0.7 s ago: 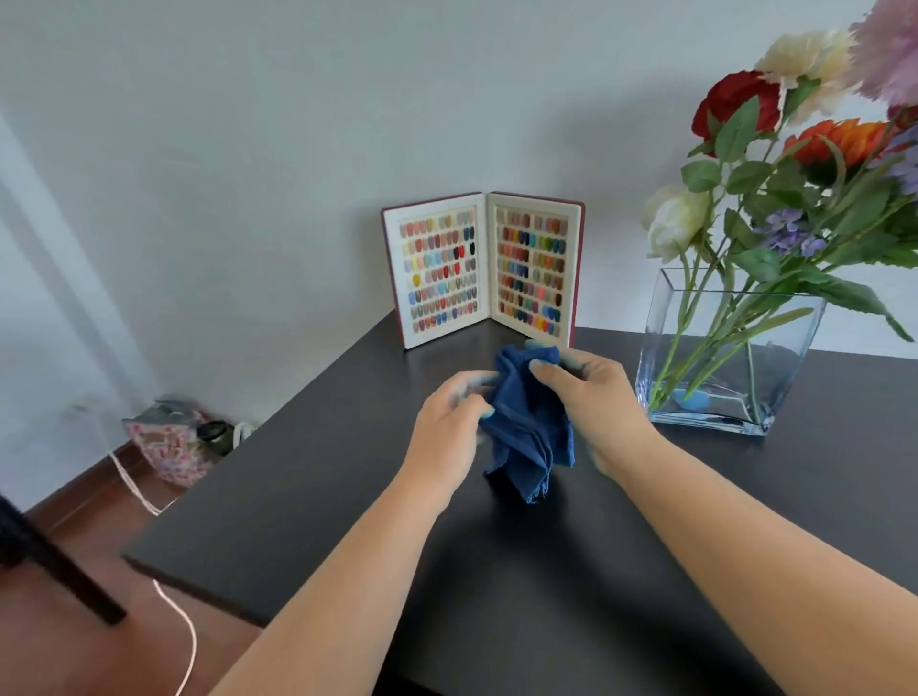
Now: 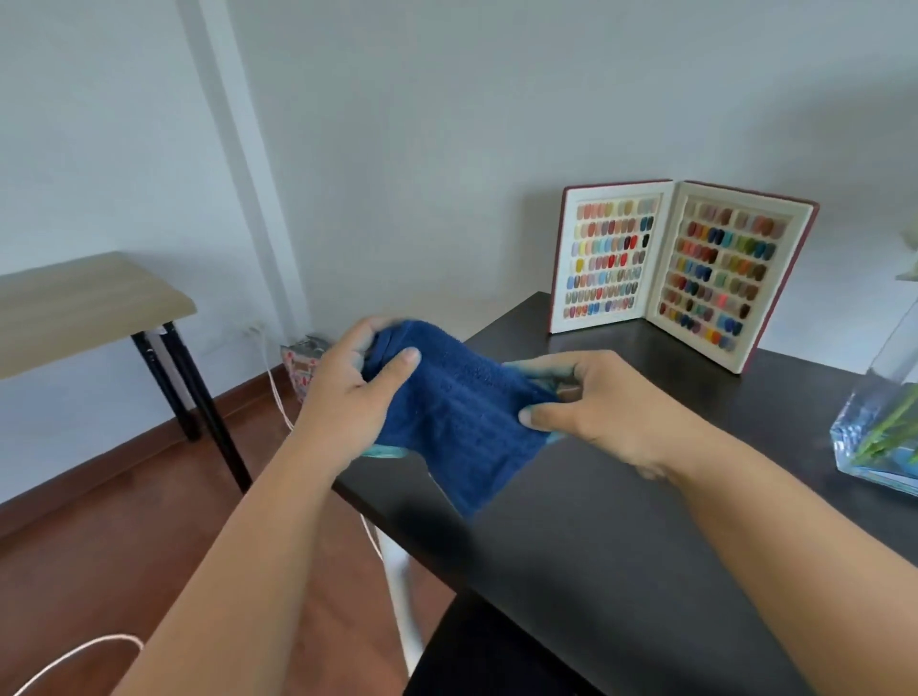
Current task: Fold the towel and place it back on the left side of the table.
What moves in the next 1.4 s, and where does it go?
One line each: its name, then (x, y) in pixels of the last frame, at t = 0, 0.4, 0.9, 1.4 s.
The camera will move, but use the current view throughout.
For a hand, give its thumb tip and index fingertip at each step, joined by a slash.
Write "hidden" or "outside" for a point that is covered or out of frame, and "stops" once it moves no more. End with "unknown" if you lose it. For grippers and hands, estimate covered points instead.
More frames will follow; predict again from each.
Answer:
blue towel: (453, 412) (388, 458) (412, 445) (410, 447)
left hand: (415, 349)/(415, 323) (372, 392)/(382, 370) (408, 392)/(418, 368) (424, 438)/(429, 399)
right hand: (524, 419)/(498, 372) (456, 439)/(445, 426) (481, 415)/(471, 391) (441, 447)/(457, 398)

